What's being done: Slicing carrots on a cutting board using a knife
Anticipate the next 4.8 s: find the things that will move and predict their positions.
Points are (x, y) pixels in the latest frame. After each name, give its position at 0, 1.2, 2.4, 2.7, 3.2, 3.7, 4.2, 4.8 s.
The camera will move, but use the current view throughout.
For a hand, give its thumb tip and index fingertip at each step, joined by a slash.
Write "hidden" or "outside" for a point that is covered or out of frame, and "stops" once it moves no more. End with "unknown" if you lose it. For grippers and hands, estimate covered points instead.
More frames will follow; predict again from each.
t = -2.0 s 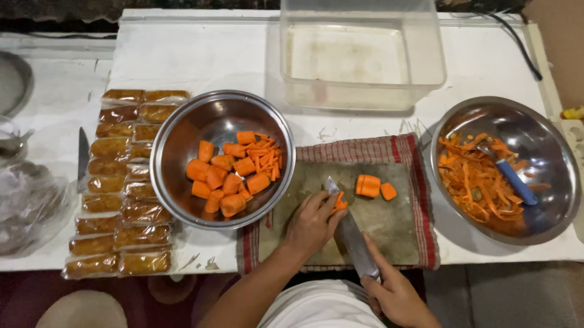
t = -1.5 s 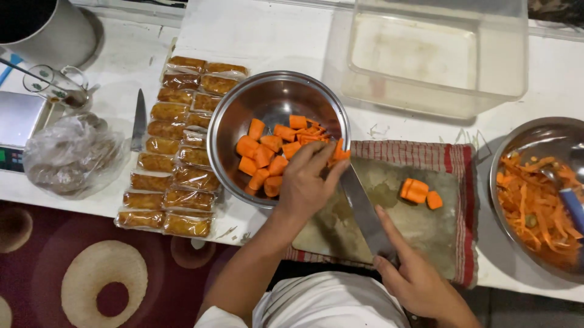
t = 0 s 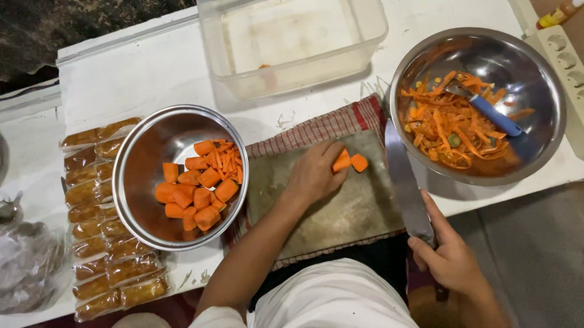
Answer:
large kitchen knife: (412, 205) (345, 208) (341, 202) (336, 204) (326, 202) (316, 192) (323, 199) (326, 205)
carrot slab: (340, 160) (301, 189) stops
left hand: (344, 168)/(344, 145) (307, 197)/(299, 185) (305, 198)/(301, 187) (304, 197)/(300, 185) stops
right hand: (412, 240)/(423, 191) (361, 243)/(354, 202) (356, 234)/(347, 192) (358, 242)/(346, 201) (359, 247)/(338, 210) (355, 237)/(327, 201) (352, 237)/(330, 199) (367, 251)/(339, 212)

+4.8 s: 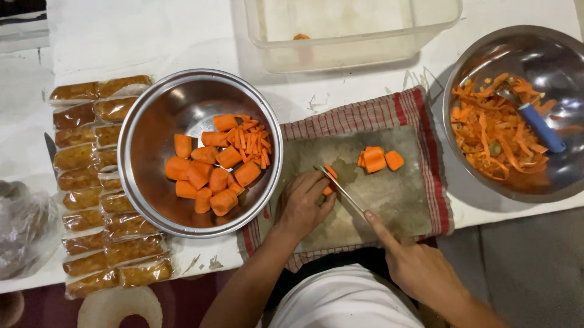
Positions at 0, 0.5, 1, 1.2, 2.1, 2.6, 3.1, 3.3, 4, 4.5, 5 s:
large kitchen knife: (354, 203) (339, 184) (354, 196) (349, 199) (340, 187) (353, 200) (354, 205) (350, 205) (346, 204) (325, 185) (353, 192)
carrot slab: (328, 184) (328, 183) (327, 183) (326, 184) (326, 180) (327, 180) (326, 176) (327, 175) (326, 172) (325, 170) (321, 178)
right hand: (393, 256)/(368, 213) (377, 236)/(351, 193) (380, 241)/(363, 197) (381, 246)/(362, 204) (378, 239)/(352, 195) (386, 248)/(367, 204) (398, 254)/(369, 213) (395, 255)/(367, 216) (398, 255)/(359, 205) (370, 235)/(340, 192) (378, 233)/(361, 192)

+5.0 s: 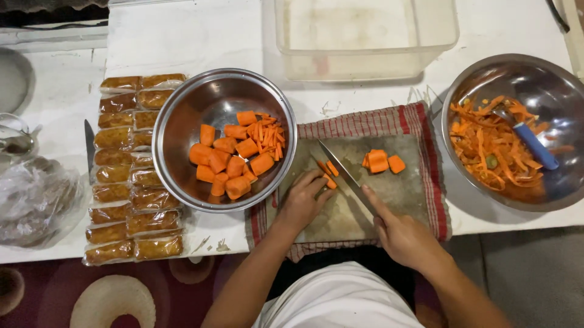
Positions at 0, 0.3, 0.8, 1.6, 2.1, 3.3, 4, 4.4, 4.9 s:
large kitchen knife: (357, 189) (349, 193) (348, 197) (348, 184) (345, 194) (381, 192) (376, 212) (370, 214) (372, 222)
left hand: (333, 189)/(328, 182) (328, 186)/(328, 179) (328, 180)/(328, 179) (329, 184)/(329, 180) (327, 181)/(328, 181) (331, 184)/(340, 156) (338, 200)/(325, 168) (336, 200)/(325, 171) (334, 194)/(330, 171)
right hand: (378, 228)/(365, 189) (382, 237)/(360, 197) (387, 242)/(361, 203) (371, 221)/(356, 182) (377, 238)/(356, 197) (392, 227)/(387, 184) (386, 242)/(381, 200) (382, 244)/(376, 202) (381, 252)/(375, 208)

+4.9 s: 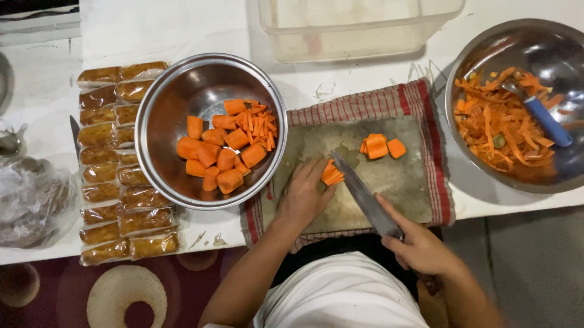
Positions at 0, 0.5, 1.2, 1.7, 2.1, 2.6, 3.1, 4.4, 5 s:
large kitchen knife: (374, 211) (362, 219) (361, 193) (432, 193) (442, 205) (436, 206) (389, 198) (361, 189) (352, 173)
carrot slab: (331, 173) (334, 177) (261, 125) stops
carrot slab: (376, 146) (376, 146) (376, 146) (376, 146) (378, 145) (360, 157) (338, 169) stops
left hand: (333, 184)/(328, 161) (333, 188)/(327, 164) (256, 131)/(244, 110) (304, 149)/(302, 137) (378, 162)/(376, 135) (350, 168)/(369, 140) (336, 182)/(341, 158) (340, 174)/(340, 166) (341, 172)/(341, 163)
right hand: (384, 242)/(377, 197) (372, 249)/(365, 202) (376, 235)/(371, 177) (431, 230)/(444, 175) (439, 241)/(454, 188) (433, 241)/(442, 191) (398, 239)/(397, 191) (390, 237)/(374, 199) (391, 228)/(363, 185)

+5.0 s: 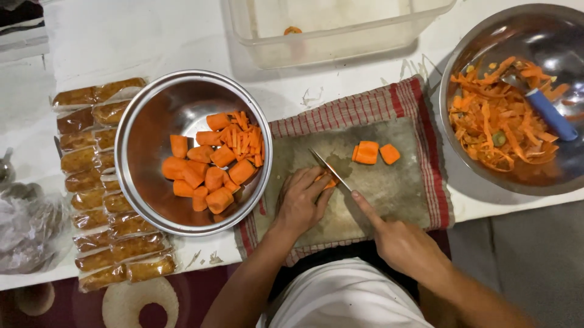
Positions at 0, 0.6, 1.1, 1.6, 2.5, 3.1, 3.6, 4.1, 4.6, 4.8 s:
large kitchen knife: (344, 183) (351, 194) (352, 199) (336, 177) (348, 195) (340, 186) (340, 188) (341, 194) (342, 196) (333, 184)
right hand: (387, 239)/(357, 195) (384, 242)/(363, 202) (394, 252)/(367, 210) (366, 227)/(348, 188) (385, 243)/(361, 203) (381, 238)/(351, 195) (366, 230)/(350, 185) (374, 242)/(352, 199) (385, 245)/(356, 203) (373, 232)/(346, 192)

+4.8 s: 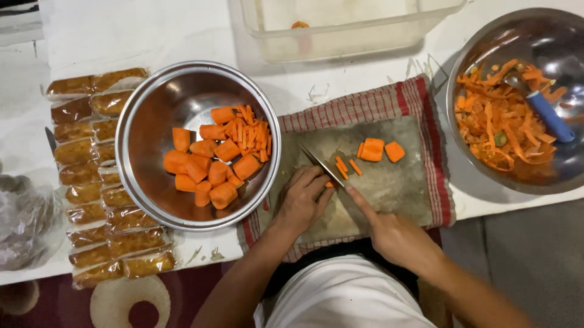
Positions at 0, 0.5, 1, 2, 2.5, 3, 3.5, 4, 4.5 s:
large kitchen knife: (338, 180) (363, 183) (347, 192) (332, 175) (351, 188) (342, 193) (327, 175) (372, 184) (364, 186)
carrot slab: (336, 176) (331, 181) (337, 177) (339, 171) (335, 171) (339, 163) (340, 162) (336, 162) (346, 161)
left hand: (334, 185)/(331, 179) (334, 190)/(330, 180) (333, 189)/(330, 182) (333, 187)/(329, 180) (326, 189)/(325, 184) (326, 185)/(324, 182) (329, 185)/(326, 183) (333, 177)/(334, 173) (339, 178)/(343, 172)
right hand: (377, 228)/(351, 188) (385, 223)/(372, 179) (380, 235)/(360, 197) (367, 221)/(346, 180) (379, 233)/(360, 188) (381, 241)/(356, 200) (361, 221)/(340, 179) (381, 222)/(372, 177) (387, 229)/(370, 200)

